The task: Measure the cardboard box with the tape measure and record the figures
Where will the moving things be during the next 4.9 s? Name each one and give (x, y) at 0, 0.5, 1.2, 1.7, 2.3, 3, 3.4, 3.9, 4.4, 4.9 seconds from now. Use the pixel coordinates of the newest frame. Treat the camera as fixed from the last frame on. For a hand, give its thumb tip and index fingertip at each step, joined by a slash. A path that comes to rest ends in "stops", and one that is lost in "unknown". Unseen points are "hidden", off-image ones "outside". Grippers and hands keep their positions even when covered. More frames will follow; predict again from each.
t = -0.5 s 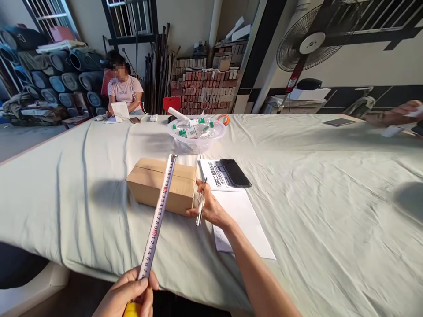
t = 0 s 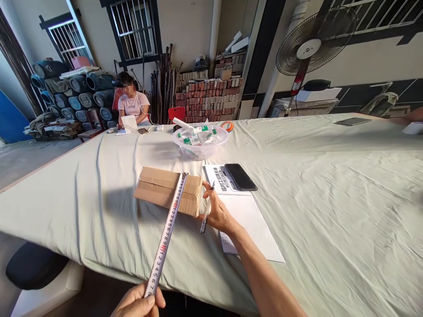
yellow and green tape measure: hidden hidden (89, 221) (109, 270) (168, 305) outside (208, 314) (199, 291) stops
clear pen with black tip: (207, 211) (220, 207) (227, 213) (224, 204) (232, 198) (262, 221) (280, 274) (278, 273) (274, 269) (275, 271)
brown cardboard box: (169, 190) (174, 194) (178, 204) (182, 190) (183, 177) (173, 177) stops
right hand: (196, 215)/(204, 200) (205, 207)/(214, 196) (209, 212)/(212, 201) (211, 200)/(219, 194) (219, 191)/(222, 193) (239, 196)/(233, 194) (245, 247)/(241, 244) (240, 249)/(238, 256) stops

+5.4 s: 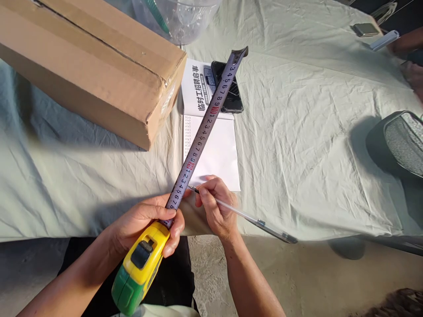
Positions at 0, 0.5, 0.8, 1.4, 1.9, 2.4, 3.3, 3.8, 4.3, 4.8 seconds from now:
yellow and green tape measure: (141, 263) (141, 264) (141, 264) (141, 264) (141, 263) (142, 265) (138, 277) (133, 290) (111, 299) (50, 303)
clear pen with black tip: (241, 214) (242, 215) (241, 214) (244, 215) (244, 215) (244, 215) (263, 217) (253, 229) (164, 149) (160, 147)
brown cardboard box: (91, 65) (91, 65) (91, 65) (91, 65) (91, 65) (91, 65) (91, 65) (91, 65) (100, 92) (87, 91)
left hand: (177, 213)/(190, 207) (176, 214)/(184, 213) (175, 214)/(184, 212) (176, 215)/(181, 216) (176, 215)/(181, 215) (176, 216)/(181, 214) (173, 223)/(181, 224) (167, 234)/(171, 238) (135, 267)/(140, 265) (69, 261)/(78, 258)
right hand: (203, 188)/(199, 195) (205, 188)/(202, 195) (204, 188)/(201, 196) (206, 188)/(202, 195) (207, 188)/(203, 194) (207, 189)/(204, 196) (242, 183)/(231, 186) (246, 190)/(228, 185) (135, 153)/(165, 114) (138, 152)/(157, 126)

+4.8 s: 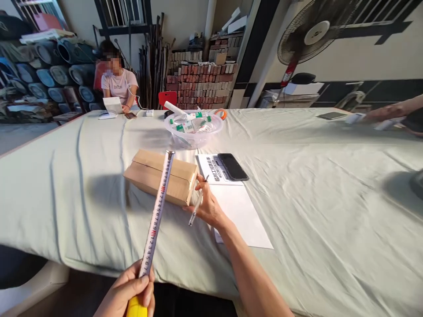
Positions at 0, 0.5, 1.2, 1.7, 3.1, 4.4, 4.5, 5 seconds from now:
yellow and green tape measure: (137, 307) outside outside hidden outside (202, 297) (203, 289) (197, 288)
clear pen with black tip: (198, 204) (197, 207) (215, 203) (219, 207) (222, 195) (276, 262) (274, 266) (268, 265)
brown cardboard box: (162, 177) (158, 185) (165, 189) (166, 194) (173, 173) (166, 170) stops
left hand: (150, 274)/(151, 280) (145, 290)/(145, 296) (134, 278)/(135, 286) unknown
right hand: (185, 207)/(195, 192) (190, 208)/(195, 194) (199, 203)/(206, 190) (203, 209)/(209, 192) (210, 188)/(211, 190) (241, 235)/(236, 231) (238, 241)/(236, 239) (233, 244)/(231, 249)

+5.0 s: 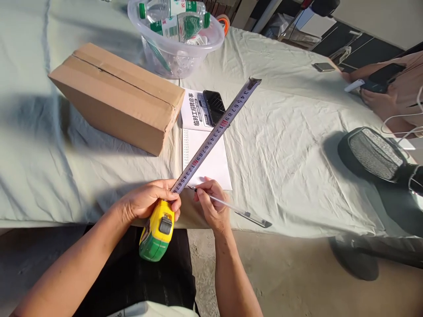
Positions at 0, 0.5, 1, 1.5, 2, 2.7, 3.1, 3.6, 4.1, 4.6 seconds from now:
left hand: (178, 198)/(189, 189) (179, 199)/(187, 190) (179, 199)/(185, 191) (179, 199)/(181, 193) (179, 199)/(181, 194) (178, 199)/(188, 191) stops

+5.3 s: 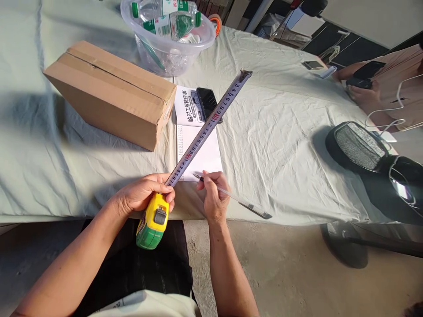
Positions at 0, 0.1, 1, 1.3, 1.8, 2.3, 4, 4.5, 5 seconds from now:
yellow and green tape measure: (153, 221) (153, 222) (166, 169) (160, 162) (159, 166) (134, 171) (93, 155) (73, 133) (90, 135)
clear pen with black tip: (232, 195) (238, 199) (257, 197) (253, 194) (287, 176) (202, 117) (165, 128) (167, 131) (177, 131)
brown cardboard box: (116, 94) (116, 94) (116, 94) (116, 94) (116, 94) (116, 94) (116, 94) (107, 85) (128, 94)
left hand: (173, 191)/(181, 184) (173, 191)/(182, 183) (185, 146)/(188, 141) (175, 137)/(179, 130) (174, 143)/(179, 139) (153, 148)/(152, 150) (89, 114)/(93, 96) (65, 100)/(59, 102) (82, 107)/(74, 102)
right hand: (206, 177)/(202, 183) (219, 177)/(213, 180) (244, 178)/(236, 179) (241, 177)/(234, 178) (281, 137)/(255, 135) (185, 102)/(195, 99) (148, 121)/(169, 88) (152, 124)/(166, 92) (158, 132)/(183, 89)

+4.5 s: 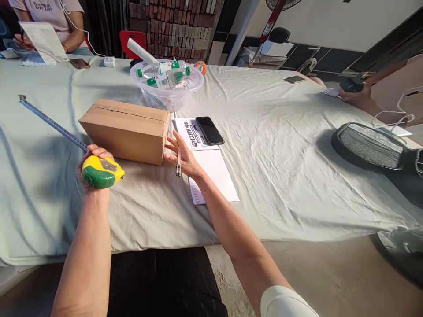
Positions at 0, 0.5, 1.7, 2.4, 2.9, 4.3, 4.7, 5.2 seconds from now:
yellow and green tape measure: (101, 172) (115, 172) (134, 249) (145, 288) (153, 289) (1, 230) (34, 193) (112, 279)
clear pen with black tip: (178, 160) (187, 159) (187, 166) (187, 168) (185, 170) (202, 159) (202, 160) (201, 150)
brown cardboard box: (128, 131) (143, 134) (142, 140) (139, 144) (139, 144) (148, 152) (153, 152) (157, 139)
left hand: (96, 147)/(93, 150) (108, 150)/(104, 148) (142, 197)/(147, 191) (152, 249)/(158, 242) (154, 246)/(156, 239) (60, 191)/(66, 194) (66, 169)/(69, 173) (126, 221)/(131, 221)
right hand: (166, 157)/(173, 128) (171, 163)/(187, 125) (173, 168)/(186, 126) (174, 169)/(184, 128) (174, 168)/(183, 128) (187, 162)/(182, 134) (185, 162)/(181, 133) (191, 144)/(187, 130)

